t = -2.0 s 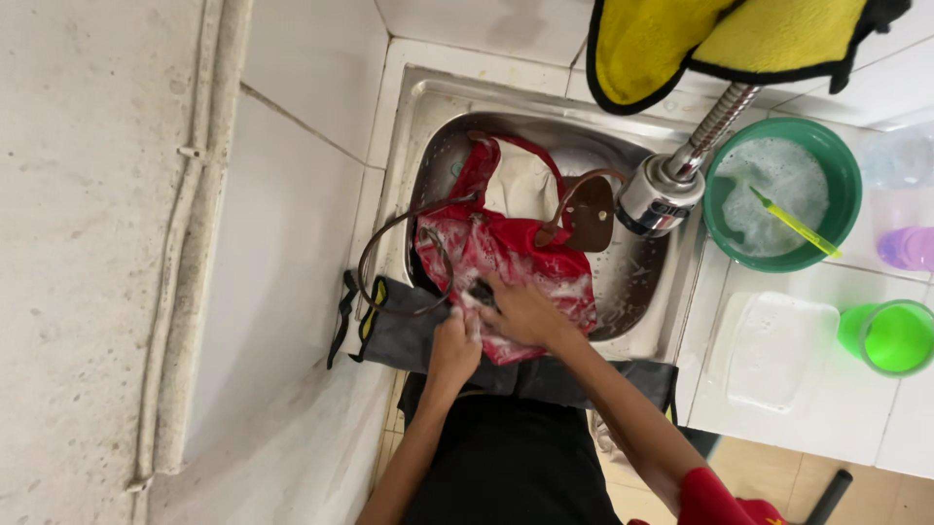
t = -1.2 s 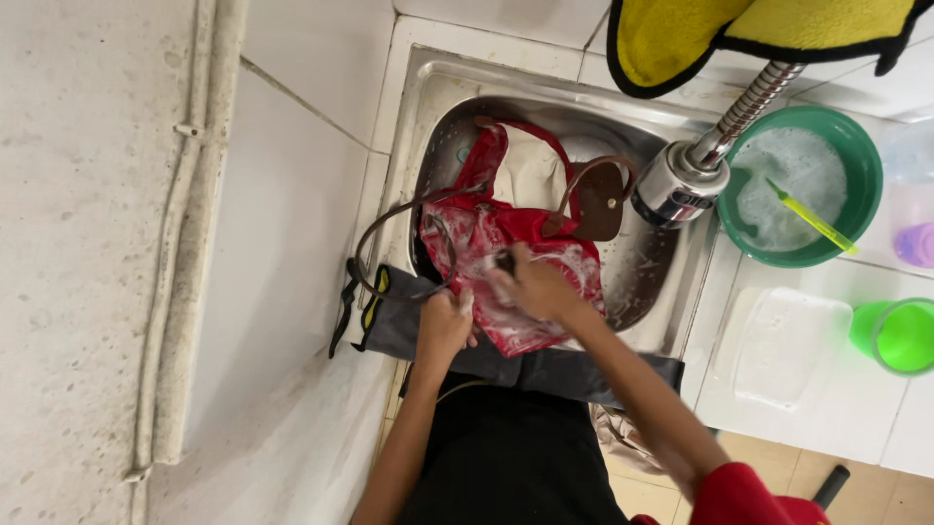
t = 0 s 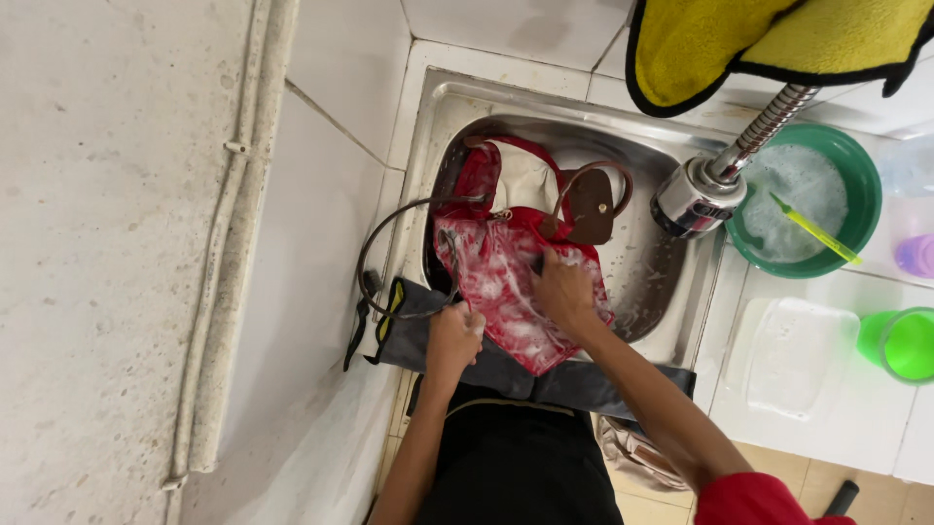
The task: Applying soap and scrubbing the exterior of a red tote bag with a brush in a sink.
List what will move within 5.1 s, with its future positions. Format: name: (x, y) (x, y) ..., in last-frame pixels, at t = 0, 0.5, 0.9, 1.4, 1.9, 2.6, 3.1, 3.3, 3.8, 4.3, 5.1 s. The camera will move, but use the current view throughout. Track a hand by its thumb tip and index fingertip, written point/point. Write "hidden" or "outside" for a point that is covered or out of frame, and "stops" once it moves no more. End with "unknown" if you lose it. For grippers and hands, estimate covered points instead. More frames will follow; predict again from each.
red tote bag with brown handles: (515, 257) (515, 256) (513, 260) (521, 255) (515, 254) (514, 253) (511, 257) (514, 256) (547, 268) (551, 268) (555, 276)
small black scrub brush: (540, 264) (525, 236) (557, 290) (487, 260) (466, 238) (495, 238) (516, 237) (563, 296) (607, 292) (570, 343) (619, 261)
left hand: (478, 321)/(479, 336) (479, 324)/(480, 336) (474, 304)/(478, 320) (453, 289)/(453, 295) (455, 292)/(453, 304) (439, 283)/(441, 281) (439, 281)/(438, 289) (445, 280)/(448, 298) (598, 383)/(583, 334) (562, 368)/(561, 348) (571, 350)/(565, 341)
right hand: (528, 273)/(550, 263) (503, 248)/(531, 246) (543, 307)/(563, 283) (476, 270)/(498, 255) (458, 247)/(478, 233) (439, 225)/(446, 232) (508, 250)/(525, 228) (562, 308)/(569, 288) (604, 304)/(609, 292) (561, 362)/(573, 327) (613, 271)/(634, 262)

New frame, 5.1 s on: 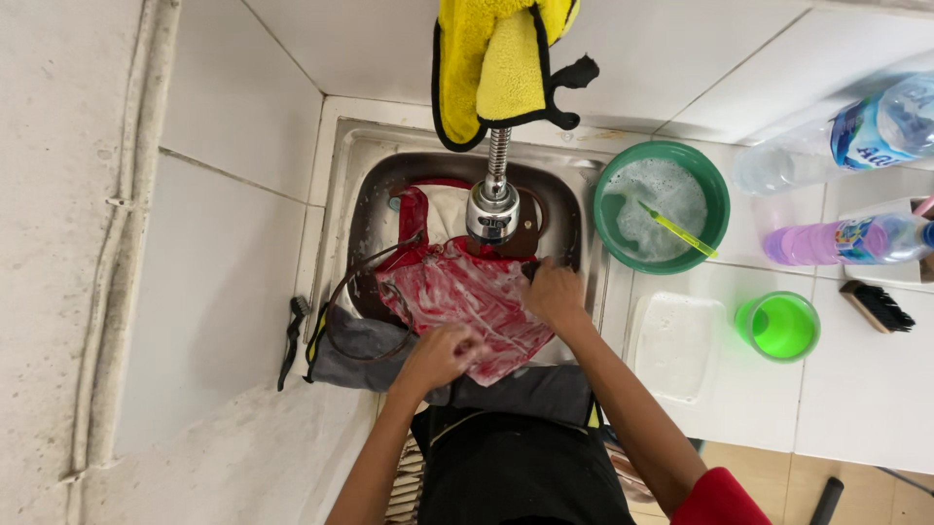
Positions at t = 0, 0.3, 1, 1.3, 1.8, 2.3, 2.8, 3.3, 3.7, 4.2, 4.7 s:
red tote bag with brown handles: (464, 289) (465, 289) (460, 292) (433, 298) (473, 294) (494, 288) (507, 299) (486, 294) (491, 294) (497, 296) (486, 271)
small black scrub brush: (531, 271) (522, 302) (534, 310) (546, 291) (578, 265) (583, 298) (645, 271) (618, 283) (679, 332) (446, 251) (445, 229)
left hand: (482, 354)/(479, 347) (472, 241)/(467, 232) (460, 233)/(457, 226) (305, 266)/(320, 296) (356, 263)/(358, 271) (443, 309)/(434, 275) (411, 250)/(406, 255) (428, 241)/(431, 245) (433, 233)/(432, 241) (422, 233)/(436, 248) (388, 246)/(396, 264)
right hand: (525, 281)/(546, 271) (535, 302)/(541, 293) (544, 329)/(554, 292) (532, 298)/(551, 274) (544, 287)/(574, 259) (560, 307)/(585, 276) (592, 294)/(624, 250) (595, 283)/(628, 270) (656, 338)/(690, 332) (428, 250)/(463, 242) (425, 225)/(447, 217)

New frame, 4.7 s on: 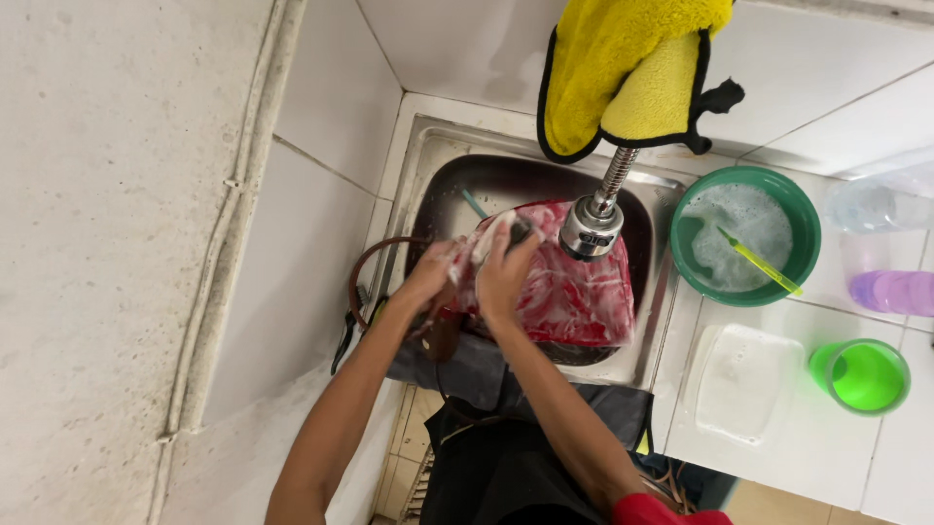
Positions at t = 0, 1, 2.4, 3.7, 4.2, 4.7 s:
red tote bag with brown handles: (552, 280) (528, 290) (526, 296) (537, 344) (550, 326) (545, 328)
small black scrub brush: (517, 233) (562, 254) (636, 334) (686, 381) (671, 414) (667, 376)
left hand: (454, 243)/(459, 262) (501, 345)/(497, 322) (436, 316)/(429, 318) (395, 289)/(383, 297) (477, 379)/(463, 354) (441, 311)/(407, 268)
right hand: (498, 228)/(518, 222) (551, 264)/(575, 278) (615, 334)/(625, 317) (632, 377)/(666, 367) (631, 394)/(664, 398) (637, 359)/(662, 361)

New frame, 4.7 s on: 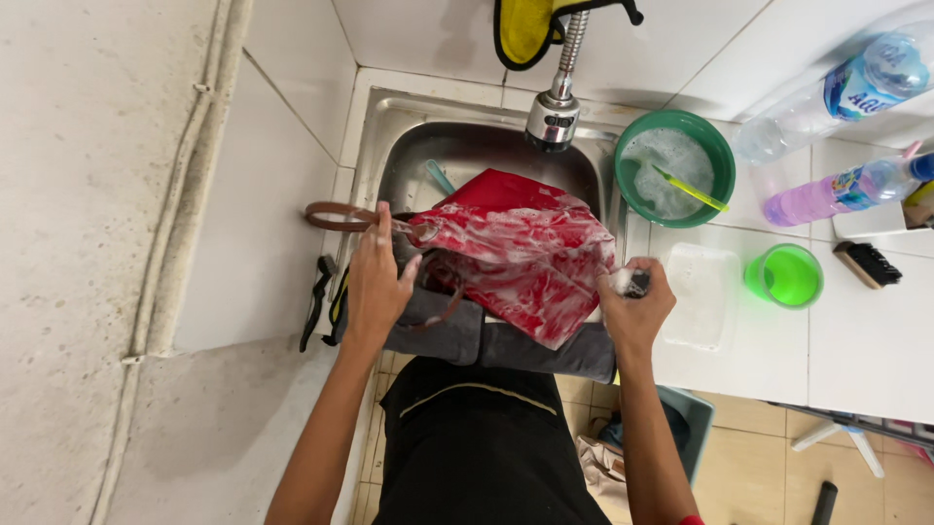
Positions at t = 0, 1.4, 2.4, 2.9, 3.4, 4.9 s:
red tote bag with brown handles: (518, 254) (544, 272) (574, 232) (490, 268) (453, 289) (459, 300)
small black scrub brush: (633, 283) (662, 302) (727, 235) (585, 352) (487, 388) (544, 272)
left hand: (416, 255)/(380, 205) (489, 274)/(481, 270) (433, 210)/(401, 222) (334, 246)/(323, 250) (396, 327)/(388, 330) (466, 352)/(469, 355)
right hand: (605, 274)/(627, 270) (612, 297)/(638, 292) (666, 219)/(718, 216) (549, 364)/(558, 344) (492, 415)/(470, 393) (530, 281)/(531, 275)

